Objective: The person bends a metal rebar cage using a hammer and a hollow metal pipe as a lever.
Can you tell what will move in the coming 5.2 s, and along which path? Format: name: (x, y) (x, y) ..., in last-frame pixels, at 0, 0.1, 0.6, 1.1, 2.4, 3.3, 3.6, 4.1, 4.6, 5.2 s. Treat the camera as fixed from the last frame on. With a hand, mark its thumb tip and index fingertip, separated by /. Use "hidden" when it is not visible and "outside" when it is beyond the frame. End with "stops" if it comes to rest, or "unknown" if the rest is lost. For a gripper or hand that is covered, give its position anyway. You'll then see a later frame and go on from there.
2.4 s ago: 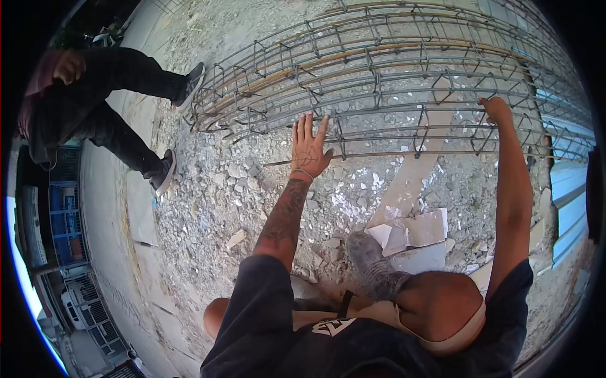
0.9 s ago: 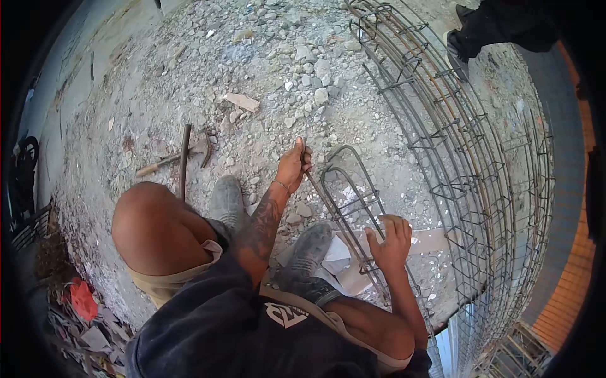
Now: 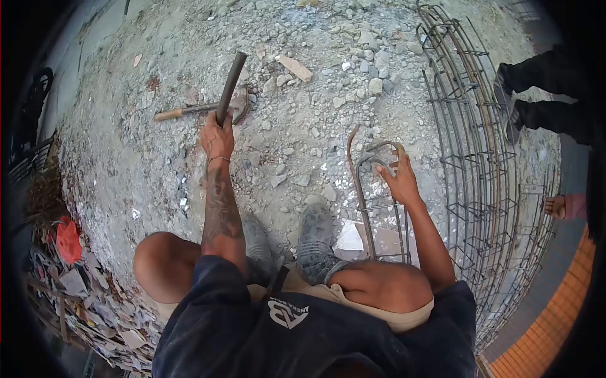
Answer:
rusty metal bending pipe: (227, 94) (227, 72) (272, 87) (287, 92) (454, 173) (401, 197) (404, 197) (426, 202) (422, 201) (429, 203)
claw hammer: (199, 109) (199, 109) (199, 109) (199, 109) (199, 109) (199, 109) (199, 109) (205, 108) (390, 49) (416, 57)
left hand: (232, 109)/(222, 119) (248, 74)/(240, 87) (294, 79)/(302, 90) (316, 91)/(318, 100) (452, 180)/(443, 166) (431, 227)/(430, 215) (284, 109)/(273, 104) (231, 103)/(230, 96) (410, 27)/(398, 34) (444, 28)/(428, 34)
right hand: (380, 166)/(402, 142) (379, 168)/(401, 146) (427, 276)/(444, 269) (436, 222)/(454, 209) (504, 217)/(504, 169) (460, 243)/(468, 236) (453, 245)/(463, 241) (487, 235)/(485, 244) (457, 247)/(458, 242) (457, 245)/(458, 238)

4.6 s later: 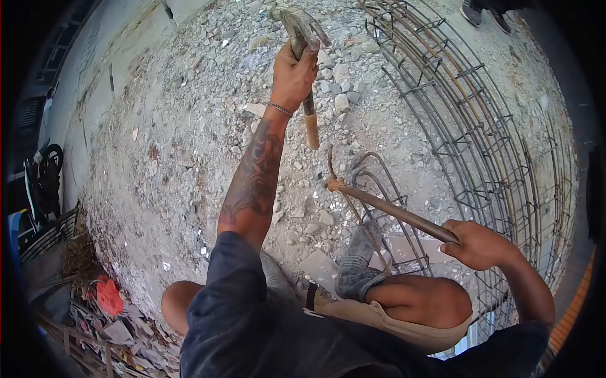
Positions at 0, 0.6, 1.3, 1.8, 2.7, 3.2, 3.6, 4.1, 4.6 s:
rusty metal bending pipe: (393, 211) (396, 211) (399, 210) (404, 204) (382, 221) (410, 199) (403, 193) (368, 162) (354, 139)
claw hammer: (305, 76) (336, 69) (310, 72) (318, 75) (352, 82) (356, 85) (361, 84) (351, 80) (357, 83)
left hand: (318, 42)/(312, 54) (354, 22)/(346, 36) (306, 13)/(305, 30) (310, 11)/(307, 32) (378, 64)/(371, 67) (393, 60)/(379, 69) (393, 53)/(384, 69) (381, 63)/(382, 71) (362, 67)/(385, 56)
right hand: (446, 249)/(451, 241) (446, 246)/(449, 237) (448, 244)/(448, 232) (455, 231)/(448, 218) (422, 264)/(419, 243) (457, 177)/(458, 176) (493, 144)/(479, 180) (418, 66)/(412, 99) (363, 60)/(373, 51)

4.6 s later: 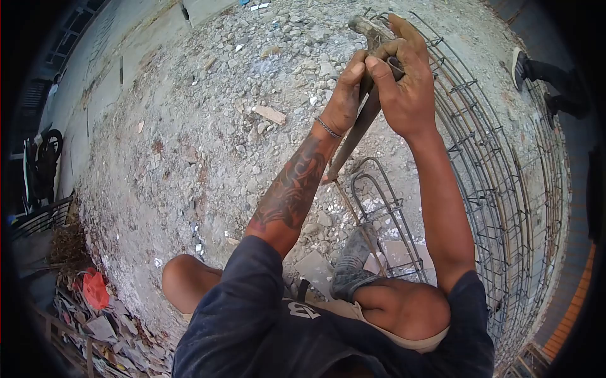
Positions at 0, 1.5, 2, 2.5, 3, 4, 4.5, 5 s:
rusty metal bending pipe: (362, 125) (344, 87) (331, 140) (321, 145) (326, 148) (325, 132) (314, 129) (303, 127)
claw hammer: (365, 80) (368, 76) (350, 94) (338, 132) (374, 173) (354, 147) (353, 155) (352, 164)
left hand: (371, 68)/(388, 63) (354, 84)/(344, 89) (353, 48)/(355, 63) (330, 55)/(327, 74) (318, 67)/(316, 84) (344, 22)/(336, 41) unknown
right hand: (372, 61)/(380, 55) (356, 19)/(346, 33) (350, 40)/(353, 56) (349, 79)/(357, 85) (376, 205)/(381, 171) (385, 96)/(389, 103) unknown

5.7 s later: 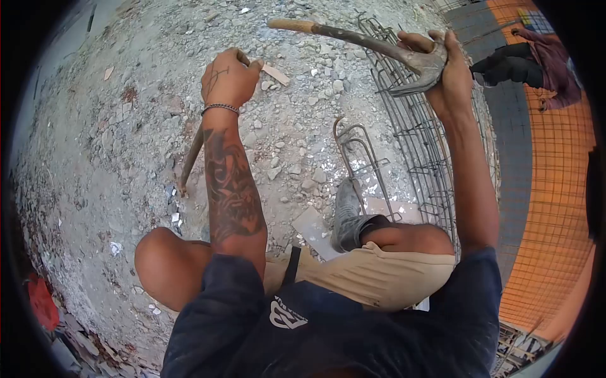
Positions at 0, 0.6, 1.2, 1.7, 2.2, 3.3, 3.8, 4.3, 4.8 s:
rusty metal bending pipe: (197, 142) (218, 128) stops
claw hammer: (369, 43) (250, 112) stops
narrow rebar cage with hooked ends: (374, 190) (368, 202) (368, 202) (367, 206) (341, 203) (316, 203) (311, 205) (308, 201) (393, 304)
left hand: (261, 64)/(240, 69) (335, 140)/(335, 143) (337, 140)/(344, 147) (338, 142)/(349, 148) (313, 145)/(320, 152) (333, 114)/(327, 130) (337, 112)/(330, 128) (338, 115)/(332, 134) (284, 157)/(263, 165)
right hand: (444, 38)/(422, 37) (361, 151)/(366, 135) (371, 140)/(371, 132) (371, 141)/(370, 136) (346, 146)/(347, 140) (343, 143)/(338, 142) (343, 143)/(338, 141) (352, 143)/(351, 139) (412, 319)/(403, 322)

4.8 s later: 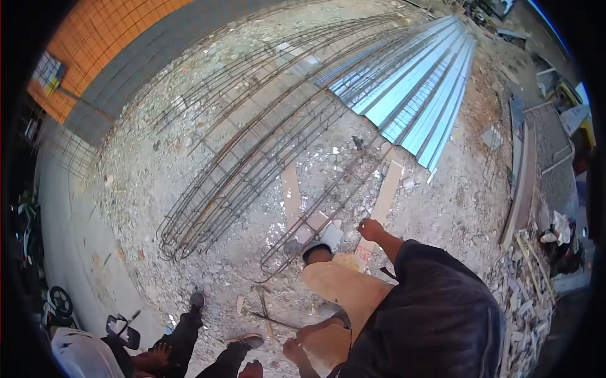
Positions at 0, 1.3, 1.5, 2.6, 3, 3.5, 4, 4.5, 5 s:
left hand: (289, 338)/(291, 338) (289, 319)/(290, 321) (289, 319)/(289, 322) (334, 331)/(337, 332) (317, 337)/(320, 335) (259, 344)/(265, 343) (264, 325)/(269, 325) (215, 315)/(223, 316) (156, 267)/(165, 271)
right hand: (356, 230)/(360, 229) (386, 98)/(383, 94) outside (448, 203)/(445, 205) (381, 179)/(379, 179) (393, 207)/(393, 210) (378, 233)/(379, 229) (317, 185)/(317, 182) (255, 131)/(259, 134)

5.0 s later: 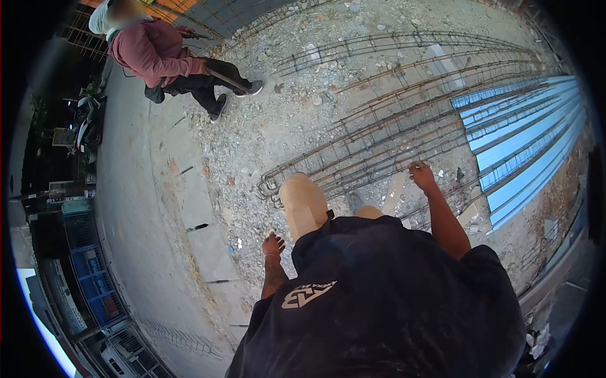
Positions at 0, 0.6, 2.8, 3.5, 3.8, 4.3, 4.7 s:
narrow rebar cage with straight ends: (407, 40) (407, 40) (407, 40) (407, 40) (407, 40) (377, 39) (382, 44)
left hand: (271, 231)/(275, 233) (261, 149)/(261, 154) (432, 16)/(431, 18) (421, 40)/(423, 42) (391, 45)/(393, 48) (383, 33)/(384, 44) (384, 33)/(391, 41)
right hand: (406, 166)/(406, 166) (357, 151)/(365, 149) (375, 55)/(374, 60) (364, 27)/(360, 26) (367, 54)/(361, 50) (355, 44)/(362, 46) (363, 49)/(368, 50)

